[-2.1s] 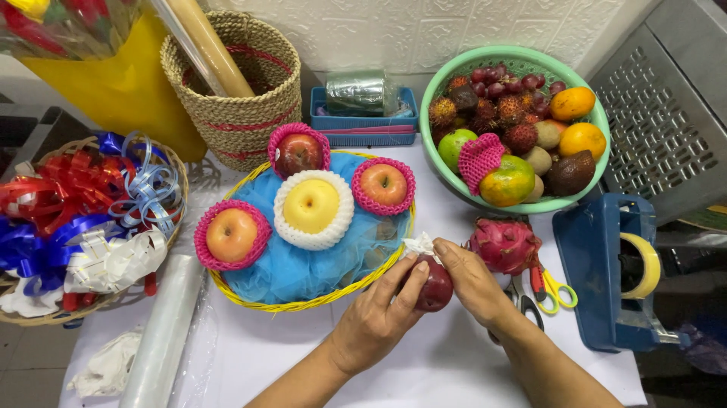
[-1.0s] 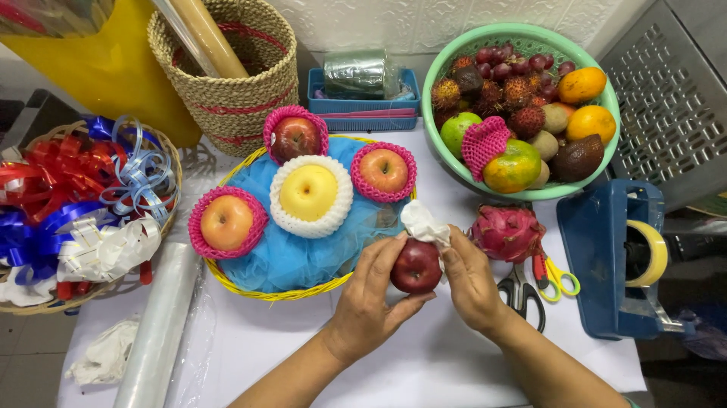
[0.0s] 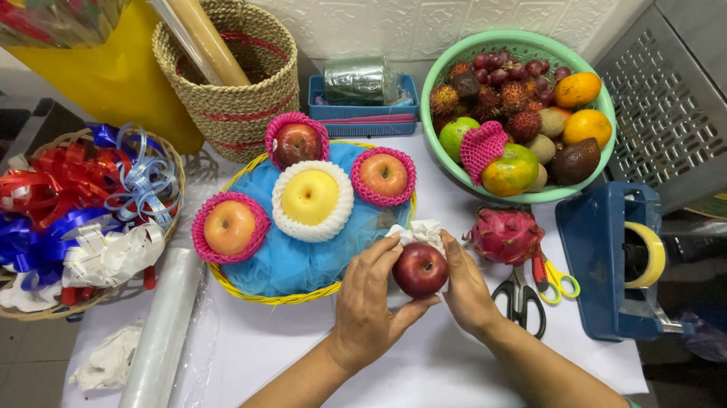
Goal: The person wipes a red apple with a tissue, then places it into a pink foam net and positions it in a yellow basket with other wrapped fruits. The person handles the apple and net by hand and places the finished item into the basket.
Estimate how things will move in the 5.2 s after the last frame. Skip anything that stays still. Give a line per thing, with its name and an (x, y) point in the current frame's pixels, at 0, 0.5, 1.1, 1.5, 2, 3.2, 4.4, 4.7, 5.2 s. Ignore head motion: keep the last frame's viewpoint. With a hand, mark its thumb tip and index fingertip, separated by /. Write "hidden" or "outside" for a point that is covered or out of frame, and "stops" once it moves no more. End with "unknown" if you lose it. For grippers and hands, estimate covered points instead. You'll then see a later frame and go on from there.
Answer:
dark red apple: (420, 270) (433, 273) (403, 258) (406, 263) (402, 269) (416, 274) (430, 286) (423, 285) (423, 286)
crumpled white tissue: (418, 233) (424, 231) (444, 228) (437, 214) (427, 213) (417, 231) stops
pink foam net: (482, 148) (482, 148) (482, 148) (482, 148) (482, 148) (528, 102) (443, 235) (440, 242) (412, 247)
left hand: (438, 295)/(399, 249) (437, 296)/(418, 247) (423, 283)/(381, 242) (430, 291)/(380, 234) (429, 297)/(387, 247) (444, 298)/(405, 247) (451, 325)/(428, 250) (446, 321)/(419, 244) (443, 326)/(409, 238)
right hand: (452, 240)/(441, 233) (453, 235)/(435, 226) (443, 279)/(434, 236) (445, 243)/(433, 223) (423, 247)/(423, 218) (568, 104)/(566, 91) (465, 238)/(466, 212) (468, 240)/(449, 229) (439, 323)/(423, 258)

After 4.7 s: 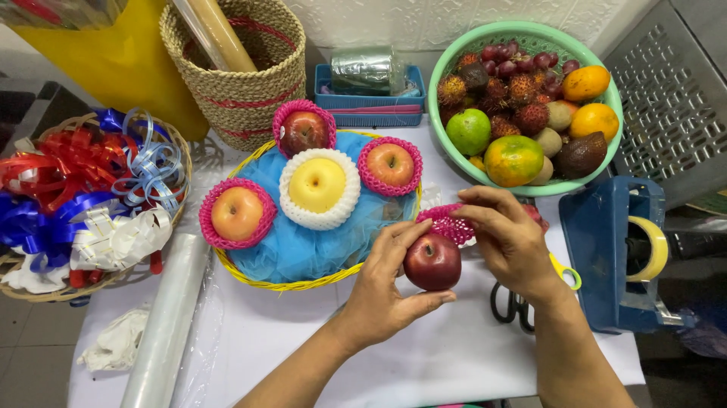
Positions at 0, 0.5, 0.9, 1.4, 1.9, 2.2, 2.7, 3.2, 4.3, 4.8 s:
dark red apple: (432, 263) (432, 264) (452, 263) (466, 255) (457, 245) (454, 240) (451, 242) (451, 243) (421, 245) (426, 254)
pink foam net: (448, 223) (420, 226) (416, 233) (416, 252) (413, 250) (416, 249) (421, 249) (426, 257) (426, 285) (430, 290)
left hand: (454, 299)/(429, 223) (450, 303)/(419, 217) (428, 284)/(409, 219) (410, 258)/(405, 258) (414, 262)/(407, 270) (418, 264)/(405, 277) (414, 271)/(418, 242) (412, 271)/(421, 235) (402, 257)/(395, 207) (407, 261)/(417, 224)
right hand: (476, 221)/(457, 210) (447, 300)/(432, 236) (457, 305)/(441, 232) (485, 290)/(452, 222) (464, 282)/(453, 212) (449, 276)/(454, 208) (436, 276)/(459, 214) (439, 280)/(454, 214) (459, 294)/(468, 244) (453, 274)/(461, 270)

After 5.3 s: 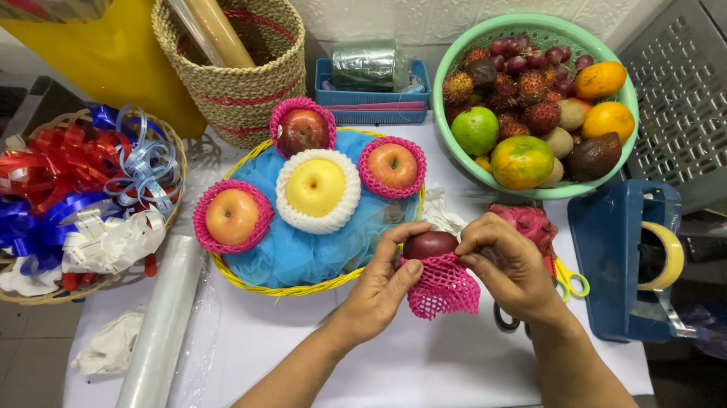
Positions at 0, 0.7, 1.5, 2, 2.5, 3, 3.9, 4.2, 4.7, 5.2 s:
dark red apple: (432, 256) (430, 263) (446, 258) (437, 263) (444, 262) (419, 257) (424, 267) stops
pink foam net: (441, 286) (435, 294) (420, 268) (412, 265) (416, 254) (416, 232) (430, 243) (432, 247) stops
left hand: (418, 264)/(427, 228) (428, 282)/(417, 234) (413, 268)/(405, 275) (397, 260)/(398, 269) (406, 266)/(408, 242) (411, 272)/(404, 222) (417, 291)/(408, 232) (417, 296)/(415, 234) (421, 291)/(414, 232) (419, 291)/(417, 238)
right hand: (464, 253)/(461, 251) (440, 289)/(427, 236) (445, 292)/(455, 235) (437, 289)/(440, 245) (437, 288)/(451, 247) (447, 299)/(455, 243) (459, 256)/(458, 247) (460, 253)/(444, 239) (456, 251)/(451, 246) (441, 261)/(440, 258)

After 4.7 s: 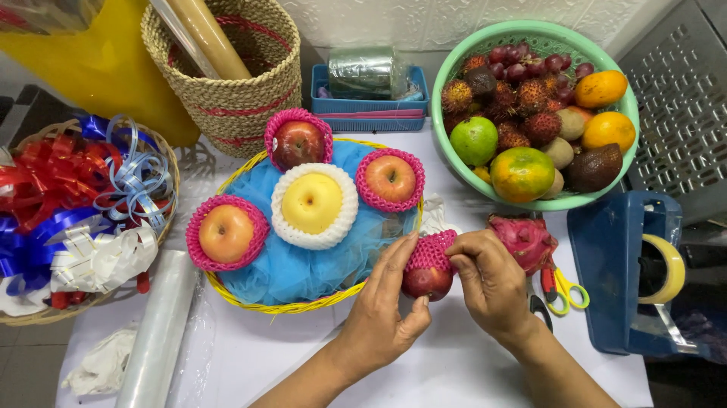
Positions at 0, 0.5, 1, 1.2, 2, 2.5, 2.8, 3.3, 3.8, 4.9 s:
dark red apple: (427, 274) (424, 277) (417, 274) (419, 274) (421, 267) (435, 263) (447, 264) (439, 260) (440, 262) (443, 253)
pink foam net: (432, 252) (431, 255) (424, 252) (424, 248) (422, 245) (424, 241) (431, 245) (426, 237) (424, 235) (429, 228)
left hand: (422, 298)/(415, 238) (421, 298)/(418, 244) (417, 290)/(407, 245) (415, 288)/(402, 245) (420, 287)/(405, 245) (405, 276)/(407, 231) (409, 276)/(411, 246) (407, 264)/(407, 254) (419, 262)/(417, 249) (422, 251)/(419, 228)
right hand: (458, 257)/(452, 252) (442, 267)/(442, 263) (440, 290)/(443, 253) (461, 274)/(461, 252) (436, 311)/(441, 237) (416, 290)/(441, 235) (426, 291)/(457, 238) (427, 280)/(442, 236) (427, 282)/(439, 237) (436, 276)/(444, 231)

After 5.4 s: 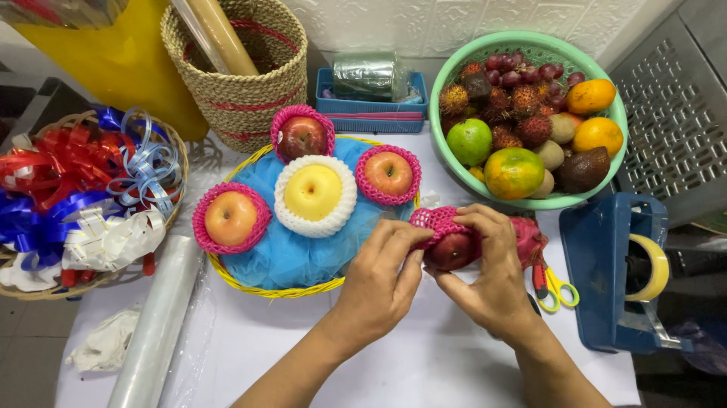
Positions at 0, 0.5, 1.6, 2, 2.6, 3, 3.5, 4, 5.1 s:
dark red apple: (450, 245) (451, 246) (450, 237) (451, 232) (448, 236) (448, 234) (456, 223) (459, 219) (472, 212)
pink foam net: (436, 224) (442, 225) (438, 218) (441, 214) (437, 219) (436, 216) (442, 204) (446, 200) (457, 196)
left hand: (417, 251)/(430, 232) (414, 248)/(417, 242) (426, 250)/(414, 242) (416, 240)/(415, 226) (427, 253)/(415, 243) (424, 250)/(413, 246) (435, 233)/(419, 226) (423, 222)/(425, 217) (446, 242)/(435, 225)
right hand: (435, 265)/(459, 220) (428, 268)/(463, 218) (437, 267)/(454, 206) (432, 258)/(464, 205) (436, 264)/(461, 205) (434, 263)/(464, 207) (439, 249)/(472, 195) (440, 239)/(480, 193) (461, 225)/(489, 188)

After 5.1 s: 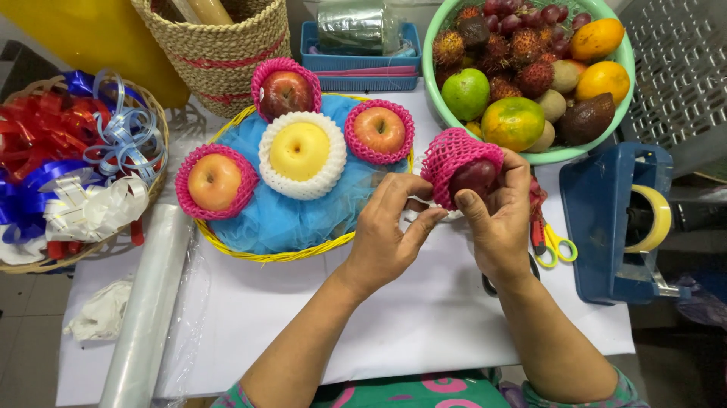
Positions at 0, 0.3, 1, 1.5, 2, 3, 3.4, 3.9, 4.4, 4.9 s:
dark red apple: (470, 176) (462, 179) (459, 185) stops
left hand: (443, 207)/(431, 190) (433, 202)/(425, 203) (426, 203)/(424, 197) (432, 215)/(425, 198) (430, 212)/(424, 193) (433, 214)/(430, 182) (440, 218)/(431, 178) (442, 220)/(431, 175) (441, 217)/(431, 172) (425, 210)/(411, 166)
right hand: (458, 190)/(488, 150) (447, 195)/(479, 155) (434, 205)/(477, 166) (435, 205)/(480, 167) (433, 204)/(481, 167) (435, 206)/(476, 160) (436, 205)/(484, 157) (432, 207)/(478, 159) stops

